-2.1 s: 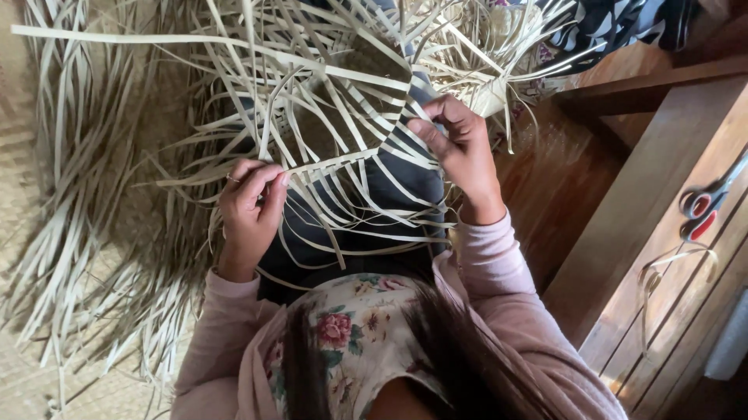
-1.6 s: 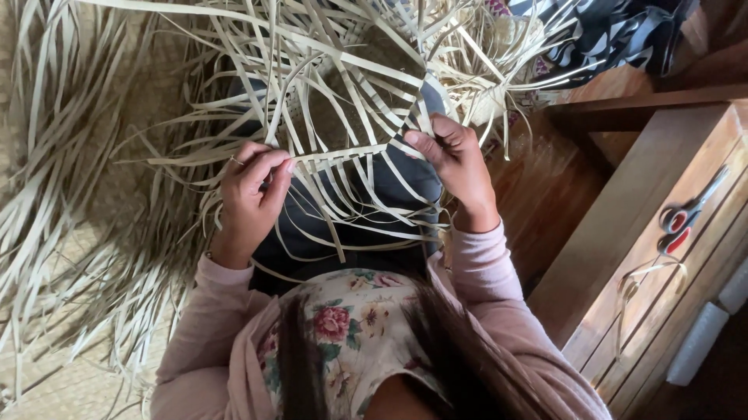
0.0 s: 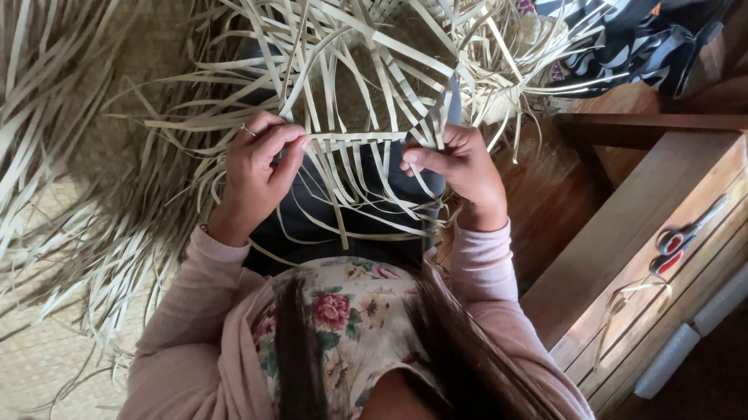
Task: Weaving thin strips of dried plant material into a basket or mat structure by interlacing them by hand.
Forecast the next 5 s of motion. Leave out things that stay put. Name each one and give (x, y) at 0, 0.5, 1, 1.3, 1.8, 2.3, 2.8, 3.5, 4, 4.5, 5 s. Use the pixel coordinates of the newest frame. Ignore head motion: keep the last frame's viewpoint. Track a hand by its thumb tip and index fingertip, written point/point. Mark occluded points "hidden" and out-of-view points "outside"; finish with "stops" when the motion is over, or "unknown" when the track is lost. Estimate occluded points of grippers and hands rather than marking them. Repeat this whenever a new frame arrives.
partly woven basket with loose strip ends: (365, 84) (342, 98) (339, 81) (323, 80) (329, 81) (332, 83) (334, 82) (341, 79) (339, 80) (333, 77) (308, 68)
right hand: (409, 154)/(412, 153) (388, 145)/(390, 153) (388, 137)/(390, 141) (382, 136)/(386, 144) (384, 138)/(389, 144) (383, 137)/(388, 145) (384, 140)/(389, 147) (389, 141)/(390, 150) (398, 145)/(395, 151) (385, 141)/(377, 133) (356, 140)/(389, 104)

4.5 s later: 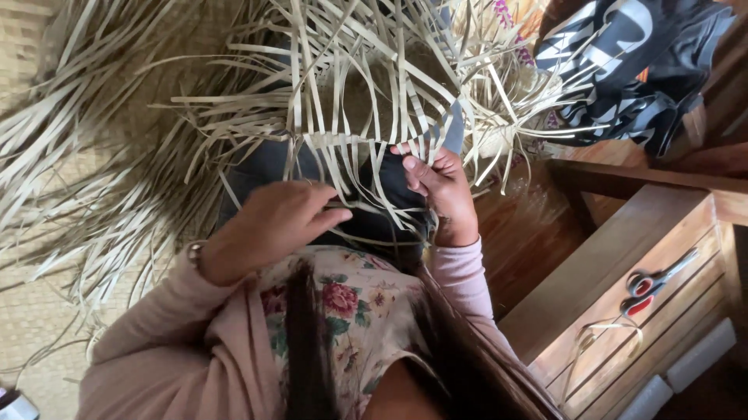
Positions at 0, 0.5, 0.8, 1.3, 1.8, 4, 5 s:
partly woven basket with loose strip ends: (368, 93) (349, 81) (340, 85) (337, 104) (342, 107) (366, 100) (371, 97)
left hand: (347, 209)/(320, 211) (375, 138)/(362, 134) (366, 137)/(358, 135) (83, 94)/(26, 95) (350, 125)/(354, 129) (326, 137)/(321, 142) (331, 139)/(340, 136)
right hand: (406, 157)/(399, 149) (383, 151)/(418, 123) (366, 148)/(371, 144) (371, 146)/(374, 138) (369, 150)/(367, 142) (394, 17)/outside (337, 121)/(341, 128)

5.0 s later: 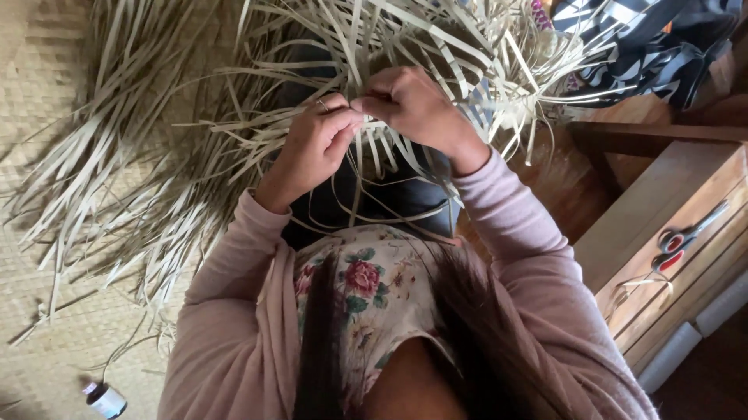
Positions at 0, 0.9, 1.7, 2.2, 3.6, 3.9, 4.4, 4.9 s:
partly woven basket with loose strip ends: (392, 77) (409, 77) (422, 85) (431, 80) (430, 84) (433, 75) (429, 75) (431, 91)
left hand: (355, 127)/(364, 122) (360, 121)/(358, 129) (381, 135)/(380, 139) (384, 137)/(378, 142) (396, 131)/(383, 140) (401, 135)/(387, 137) (403, 142)/(394, 135) (396, 143)/(396, 141)
right hand: (359, 107)/(364, 113) (365, 166)/(369, 164) (381, 157)/(391, 151) (426, 116)/(409, 95) (409, 152)/(409, 160) (442, 133)/(430, 119) (409, 114)/(426, 130) (406, 178)/(416, 179)

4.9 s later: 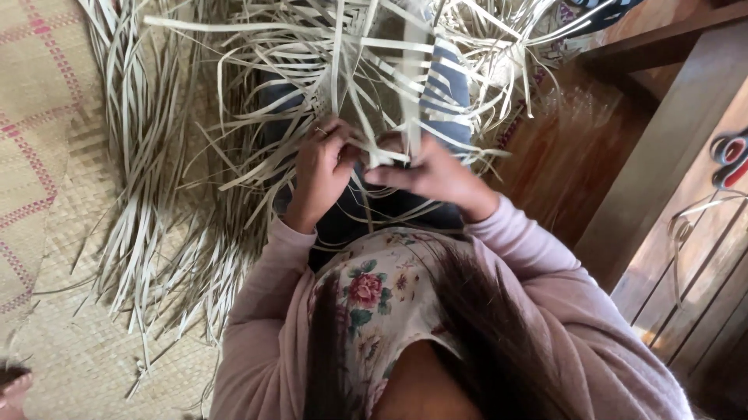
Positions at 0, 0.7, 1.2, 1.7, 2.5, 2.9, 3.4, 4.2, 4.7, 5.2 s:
left hand: (362, 144)/(362, 142) (368, 135)/(355, 136) (378, 138)/(369, 139) (375, 134)/(375, 136) (370, 132)/(368, 136) (381, 139)/(362, 144) (380, 136)/(368, 125) (367, 128)/(364, 134) (387, 132)/(379, 133) (387, 133)/(377, 126)
right hand: (366, 180)/(379, 176) (381, 161)/(382, 154) (399, 105)/(396, 91) (379, 130)/(385, 123) (386, 155)/(388, 159) (387, 119)/(391, 140) (369, 104)/(386, 105) (407, 138)/(410, 125) (399, 138)/(392, 137) (391, 104)/(398, 109)

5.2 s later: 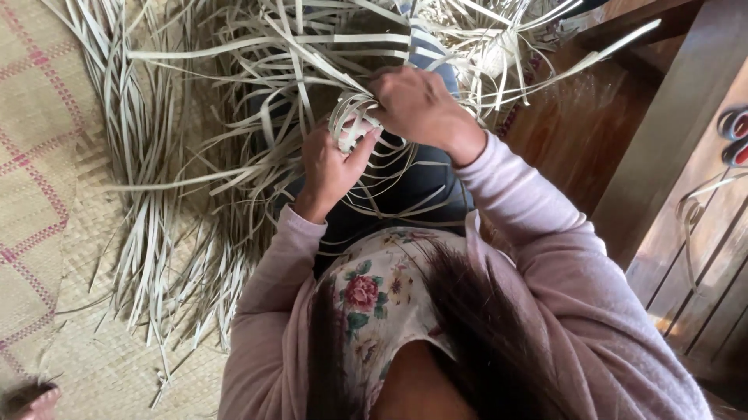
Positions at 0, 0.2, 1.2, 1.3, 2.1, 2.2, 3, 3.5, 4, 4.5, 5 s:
partly woven basket with loose strip ends: (348, 79) (343, 78) (346, 85) (346, 85) (334, 85) (327, 84) (321, 88) (318, 78) (317, 72) (322, 71) (332, 66)
left hand: (378, 133)/(368, 127) (368, 127)/(366, 119) (371, 130)/(368, 132) (381, 133)/(380, 131) outside outside (309, 142)/(307, 124) (297, 120)/(304, 111) (301, 124)/(289, 101) (321, 103)/(328, 106) (318, 105)/(327, 98)
right hand: (382, 104)/(389, 108) (377, 112)/(371, 104) (388, 123)/(392, 144) (387, 120)/(394, 142) (415, 153)/(397, 61) (444, 176)/(427, 108) (398, 97)/(380, 77) (388, 97)/(361, 86) (376, 90)/(371, 81) (390, 83)/(381, 77) (384, 67)/(385, 67)

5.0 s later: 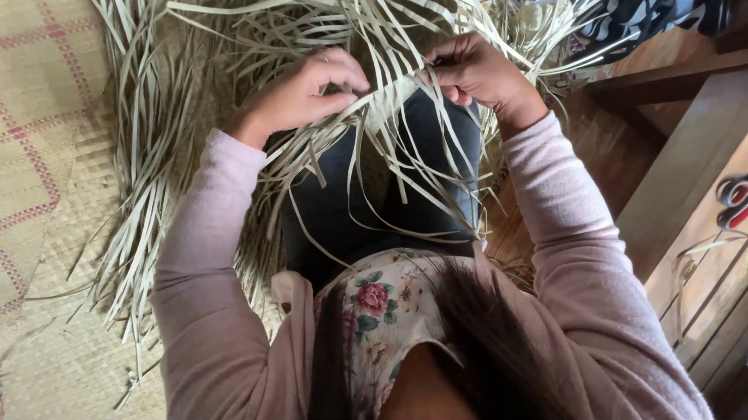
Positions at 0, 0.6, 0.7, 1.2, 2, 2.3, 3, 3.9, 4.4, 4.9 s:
partly woven basket with loose strip ends: (374, 68) (370, 68) (373, 66) (376, 66) (372, 65) (373, 68) (373, 70) (357, 73) stops
left hand: (354, 102)/(364, 96) (348, 98)/(344, 94) (349, 101)/(343, 97) (349, 105)/(344, 105) (351, 108)/(345, 107) (350, 102)/(345, 106) (351, 101)/(346, 103) (360, 132)/(362, 134) (389, 158)/(393, 147) (369, 125)/(349, 114)
right hand: (422, 76)/(422, 77) (406, 96)/(405, 91) (404, 92)/(413, 95) (425, 85)/(408, 62) (396, 94)/(405, 99) (388, 105)/(386, 82) (380, 83)/(370, 67) (365, 97)/(367, 99) (372, 93)/(366, 101) (372, 105)/(364, 101)

